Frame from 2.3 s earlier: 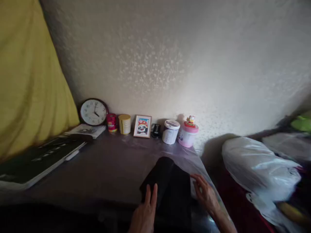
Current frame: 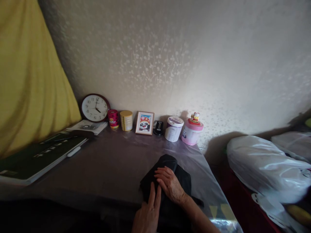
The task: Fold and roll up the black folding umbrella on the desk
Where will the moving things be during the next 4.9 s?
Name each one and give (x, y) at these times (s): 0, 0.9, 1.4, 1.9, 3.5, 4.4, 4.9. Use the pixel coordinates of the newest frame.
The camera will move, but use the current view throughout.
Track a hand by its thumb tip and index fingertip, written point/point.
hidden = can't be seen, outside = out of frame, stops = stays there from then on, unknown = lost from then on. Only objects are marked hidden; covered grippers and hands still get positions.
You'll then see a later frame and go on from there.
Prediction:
left hand: (148, 209)/(161, 188) (146, 214)/(157, 184) (149, 209)/(155, 182) (150, 210)/(154, 184) (144, 208)/(156, 185) (150, 203)/(150, 181) (151, 204)/(150, 181)
right hand: (158, 181)/(154, 178) (195, 182)/(188, 177) (194, 195)/(185, 188) (173, 168)/(166, 166) (161, 164)/(157, 165) (192, 195)/(185, 186) (183, 181)/(178, 178)

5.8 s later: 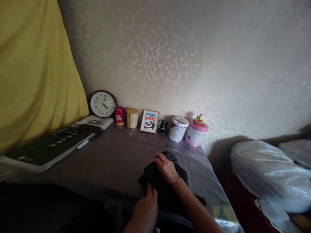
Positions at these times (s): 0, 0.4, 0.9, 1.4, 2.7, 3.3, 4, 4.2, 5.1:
left hand: (150, 201)/(155, 188) (156, 205)/(164, 186) (148, 201)/(159, 185) (148, 201)/(158, 184) (151, 198)/(150, 178) (149, 199)/(156, 176) (145, 203)/(151, 185) (148, 199)/(150, 185) (146, 201)/(158, 182)
right hand: (157, 163)/(153, 162) (157, 163)/(153, 162) (162, 183)/(157, 178) (163, 177)/(158, 172) (191, 191)/(184, 183) (178, 167)/(173, 165) (152, 162)/(149, 161) (152, 162)/(149, 162) (160, 172)/(156, 166)

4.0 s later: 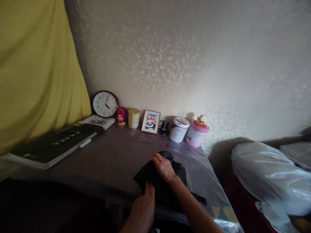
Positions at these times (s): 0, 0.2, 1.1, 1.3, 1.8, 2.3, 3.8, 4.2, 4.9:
left hand: (146, 202)/(151, 184) (149, 198)/(151, 183) (147, 199)/(159, 181) (147, 200)/(160, 181) (144, 201)/(158, 181) (147, 199)/(156, 177) (148, 205)/(150, 184) (147, 205)/(161, 184) (144, 202)/(160, 183)
right hand: (154, 161)/(150, 161) (153, 162)/(150, 161) (161, 171)/(157, 166) (165, 156)/(162, 152) (159, 159)/(155, 159) (188, 173)/(184, 168) (155, 163)/(151, 163) (153, 163)/(151, 163) (168, 157)/(166, 152)

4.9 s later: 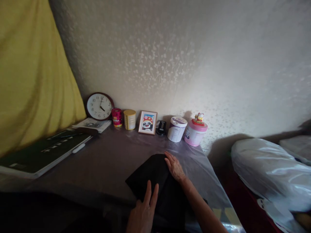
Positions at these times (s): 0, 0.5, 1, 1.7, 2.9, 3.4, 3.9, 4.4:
left hand: (141, 209)/(158, 187) (141, 208)/(154, 186) (141, 209)/(152, 184) (146, 202)/(148, 179) (145, 209)/(146, 188) (142, 212)/(156, 187) (140, 208)/(154, 186) (139, 211)/(153, 185)
right hand: (166, 159)/(164, 154) (157, 165)/(153, 166) (184, 167)/(180, 165) (188, 195)/(180, 189) (149, 167)/(145, 166) (147, 166)/(144, 166) (155, 174)/(150, 172) (156, 171)/(152, 169)

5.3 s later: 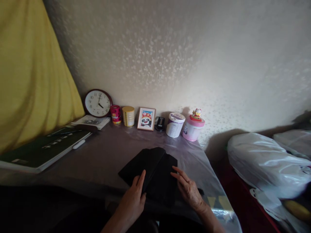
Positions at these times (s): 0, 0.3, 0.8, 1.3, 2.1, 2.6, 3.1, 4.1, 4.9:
left hand: (141, 192)/(144, 170) (142, 191)/(145, 170) (141, 195)/(146, 175) (141, 195)/(142, 179) (138, 197)/(150, 180) (135, 201)/(147, 177) (136, 199)/(146, 177) (136, 201)/(145, 180) (140, 202)/(148, 176)
right hand: (179, 181)/(171, 175) (172, 171)/(165, 169) (155, 155)/(150, 154) (144, 159)/(141, 160) (145, 174)/(140, 173) (157, 147)/(154, 146) (149, 165)/(145, 163) (154, 165)/(150, 162) (146, 164)/(143, 166)

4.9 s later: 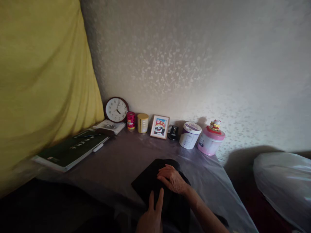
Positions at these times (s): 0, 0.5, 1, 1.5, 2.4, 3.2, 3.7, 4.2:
left hand: (152, 221)/(162, 191) (153, 221)/(162, 192) (152, 220)/(163, 192) (154, 222)/(160, 192) (157, 217)/(156, 192) (160, 206)/(152, 187) (159, 206)/(152, 188) (156, 211)/(152, 189)
right hand: (160, 178)/(157, 179) (170, 153)/(167, 159) (166, 159)/(165, 160) (165, 167)/(162, 168) unknown

